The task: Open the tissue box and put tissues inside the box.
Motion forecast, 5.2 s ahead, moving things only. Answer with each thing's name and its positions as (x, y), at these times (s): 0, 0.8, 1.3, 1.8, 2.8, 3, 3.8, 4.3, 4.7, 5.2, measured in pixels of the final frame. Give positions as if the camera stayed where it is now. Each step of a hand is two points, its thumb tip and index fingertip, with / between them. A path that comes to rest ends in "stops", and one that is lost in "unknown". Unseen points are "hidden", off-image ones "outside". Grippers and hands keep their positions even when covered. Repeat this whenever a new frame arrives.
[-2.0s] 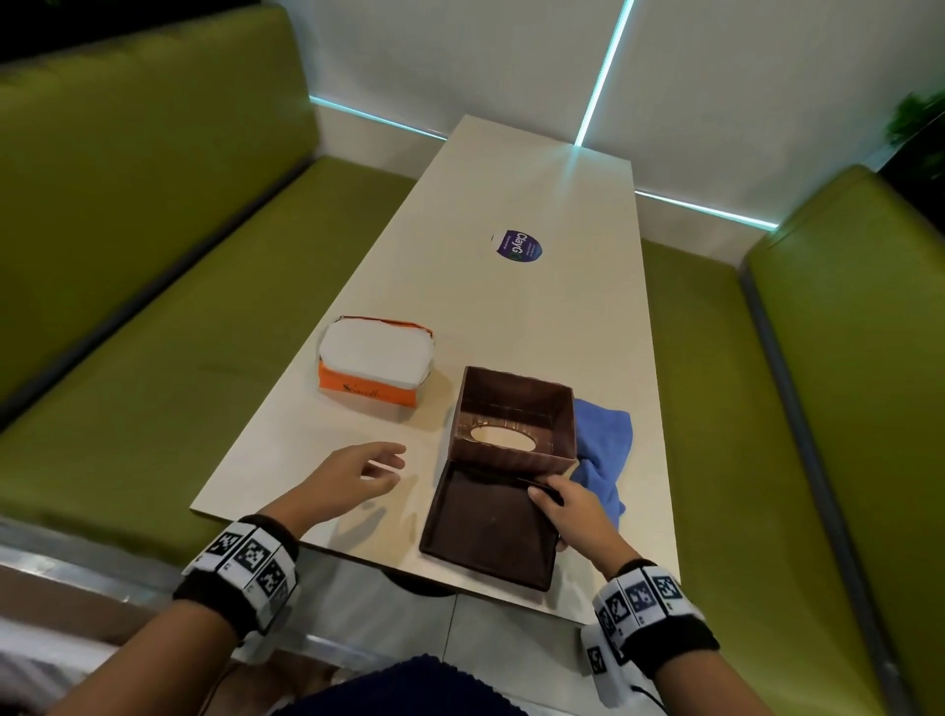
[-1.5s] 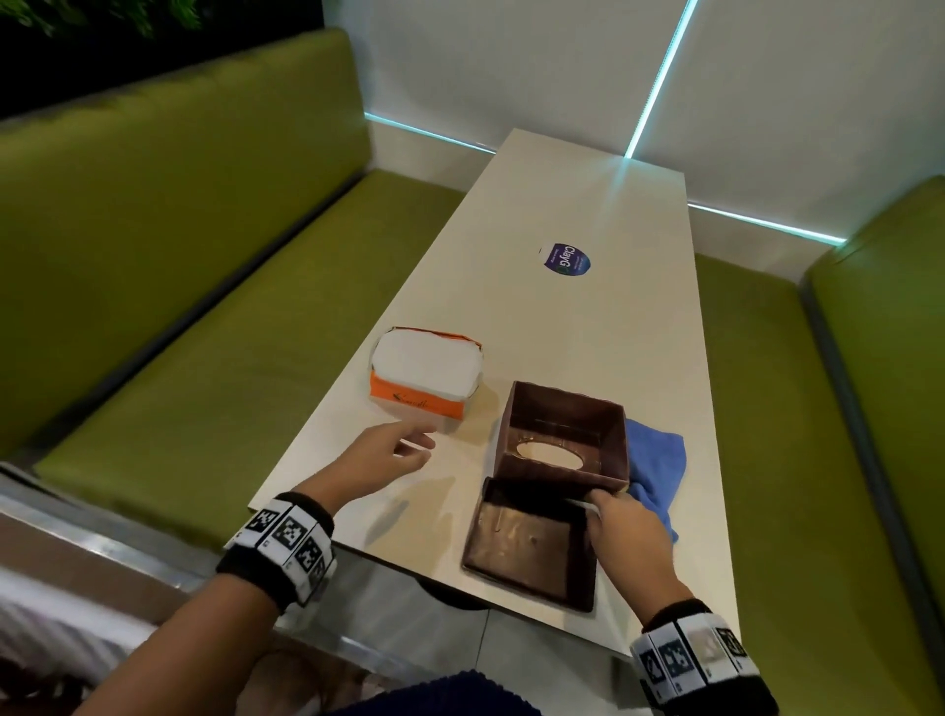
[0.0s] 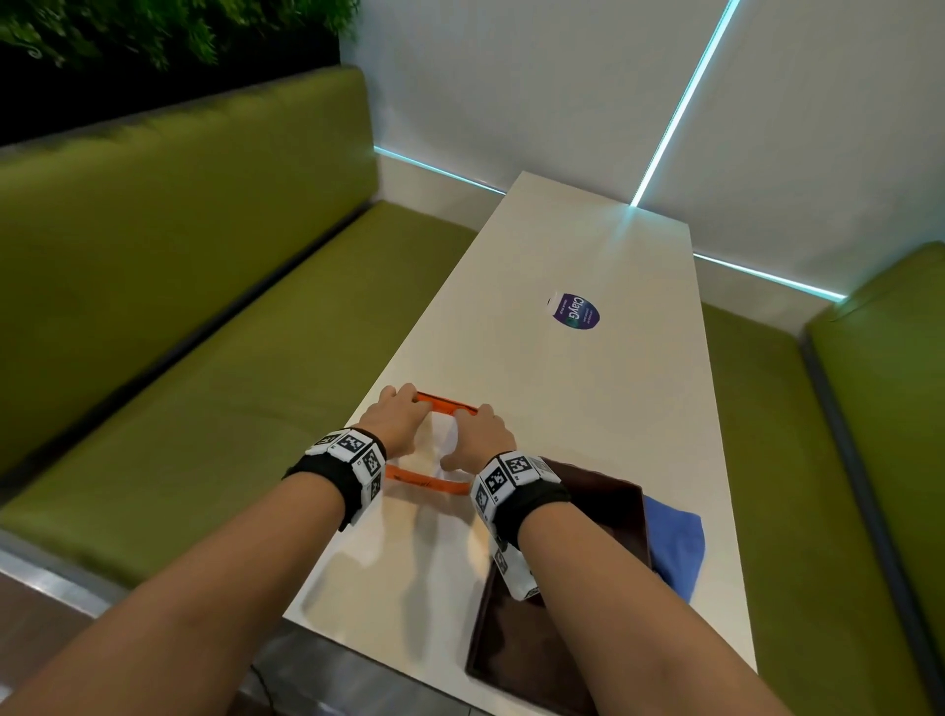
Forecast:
stack of white tissues: (439, 438) (436, 439) (440, 432) (474, 384) (580, 513) (577, 513) (586, 513) stops
left hand: (401, 437)/(416, 418) (400, 444)/(421, 419) (424, 442)/(420, 398) (446, 360)/(422, 335) (550, 497)/(546, 475) (551, 499)/(546, 485) (449, 421)/(467, 416) (394, 437)/(409, 432) (387, 422)/(405, 424) (421, 437)/(432, 436)
right hand: (442, 458)/(459, 424) (442, 456)/(457, 429) (452, 429)/(473, 406) (497, 382)/(516, 372) (619, 518)/(610, 516) (619, 515)/(623, 509) (535, 466)/(526, 453) (442, 497)/(435, 484) (449, 502)/(427, 491) (432, 502)/(433, 486)

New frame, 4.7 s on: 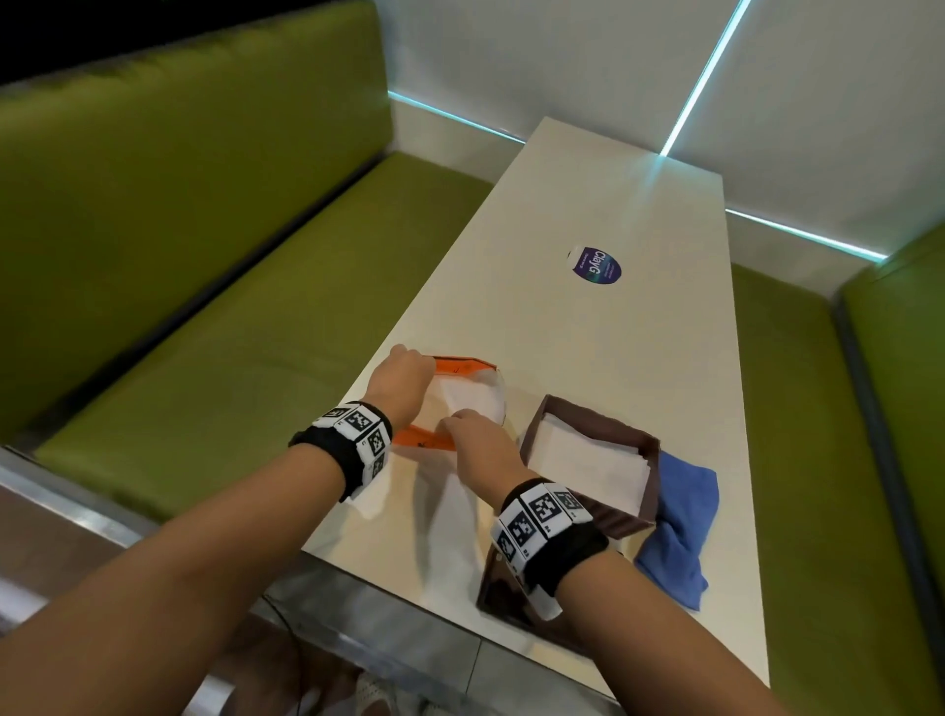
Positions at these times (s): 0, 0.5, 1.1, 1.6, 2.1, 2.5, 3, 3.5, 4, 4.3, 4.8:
stack of white tissues: (464, 399) (469, 400) (443, 422) (446, 408) (454, 378) (458, 359) (520, 326) (584, 365) (593, 394) (604, 405) (649, 456)
left hand: (402, 370)/(419, 373) (436, 386)/(446, 386) (437, 440)/(445, 418) (447, 436)/(453, 401) (439, 391)/(441, 338) (450, 354)/(434, 298) (456, 279)/(441, 255) (521, 313)/(527, 331) (538, 349)/(532, 367) (554, 365)/(531, 361) (612, 425)/(607, 403)
right hand: (463, 449)/(441, 438) (446, 448)/(447, 434) (453, 437)/(455, 395) (449, 433)/(462, 412) (460, 381)/(474, 358) (475, 363)/(490, 341) (552, 328)/(543, 320) (618, 358)/(618, 346) (645, 380)/(615, 378) (648, 388)/(635, 379) (682, 430)/(672, 435)

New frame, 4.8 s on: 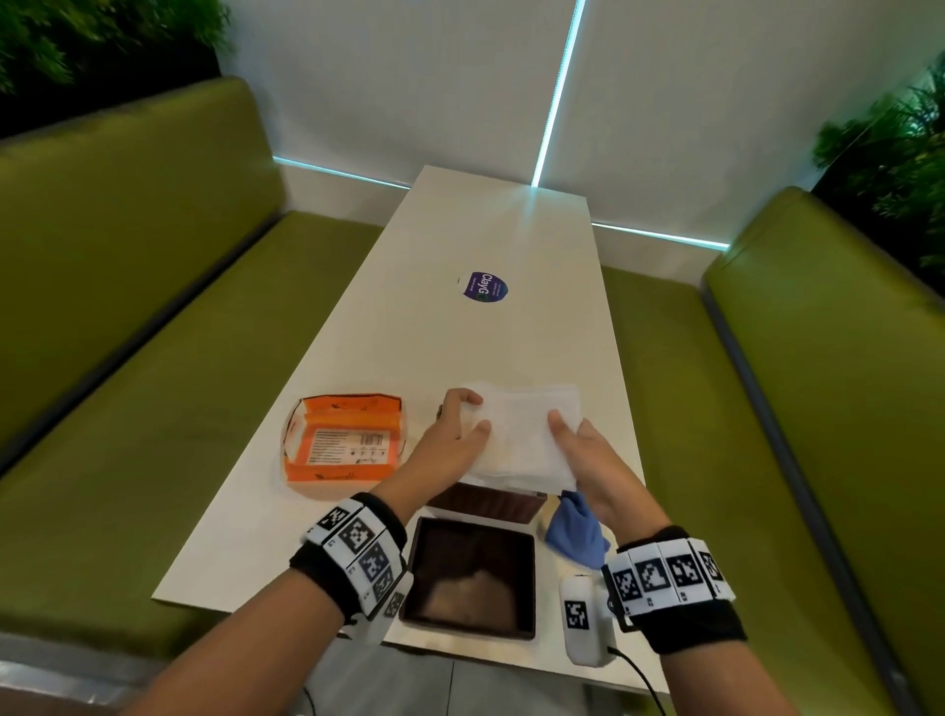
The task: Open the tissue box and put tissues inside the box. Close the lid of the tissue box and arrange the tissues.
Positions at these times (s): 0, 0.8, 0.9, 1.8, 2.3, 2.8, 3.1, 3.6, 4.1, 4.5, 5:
brown woven tissue box: (487, 497) (487, 497) (487, 497) (487, 497) (487, 497) (487, 497) (487, 497) (487, 497) (487, 497) (487, 497) (484, 453)
flat dark brown box lid: (471, 576) (471, 576) (471, 576) (471, 576) (471, 576) (471, 576) (471, 576) (467, 578) (483, 547) (483, 426) (482, 435)
stack of white tissues: (520, 435) (492, 453) (491, 453) (486, 451) (487, 454) (484, 450) (481, 448) (479, 444) (479, 444) hidden hidden
left hand: (484, 415)/(479, 398) (460, 450)/(455, 433) (457, 452)/(454, 435) (451, 457)/(463, 445) (441, 451)/(459, 432) (435, 455)/(455, 426) (433, 455)/(455, 420) (432, 682)/(443, 623) (437, 549)/(438, 537) (447, 391)/(437, 368) (452, 408)/(437, 388)
right hand: (548, 409)/(549, 417) (520, 445)/(523, 448) (520, 448)/(520, 453) (513, 467)/(499, 444) (517, 468)/(509, 446) (512, 471)/(511, 437) (507, 470)/(509, 429) (469, 613)/(481, 576) (535, 586)/(549, 579) (529, 407)/(541, 385) (505, 420)/(524, 399)

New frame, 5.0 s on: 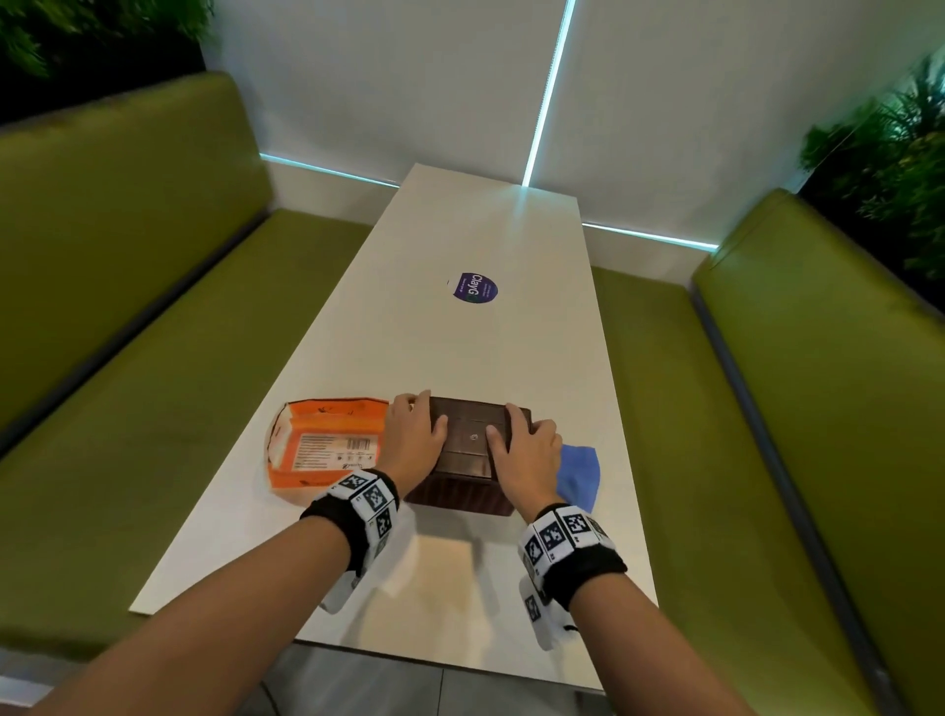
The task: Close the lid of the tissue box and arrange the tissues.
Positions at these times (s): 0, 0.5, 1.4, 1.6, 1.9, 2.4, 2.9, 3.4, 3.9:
brown woven tissue box: (468, 466) (469, 462) (467, 459) (470, 459) (473, 443) (480, 449) (488, 474) (484, 461) (466, 455)
flat dark brown box lid: (471, 438) (469, 439) (470, 442) (474, 446) (478, 445) (480, 468) hidden hidden hidden
stack of white tissues: hidden hidden hidden hidden hidden hidden (498, 427) (490, 440) (471, 434)
left hand: (440, 412)/(426, 392) (443, 413)/(426, 404) (440, 410)/(429, 416) (440, 414)/(433, 409) (433, 397)/(428, 382) (461, 419)/(450, 397) (471, 535)/(482, 453) (472, 490)/(452, 419) (446, 448)/(435, 420)
right hand: (494, 424)/(513, 403) (497, 417)/(511, 426) (493, 420)/(489, 432) (506, 420)/(499, 425) (515, 427)/(533, 404) (533, 417)/(513, 416) (589, 411)/(502, 448) (537, 442)/(524, 437) (513, 439)/(501, 424)

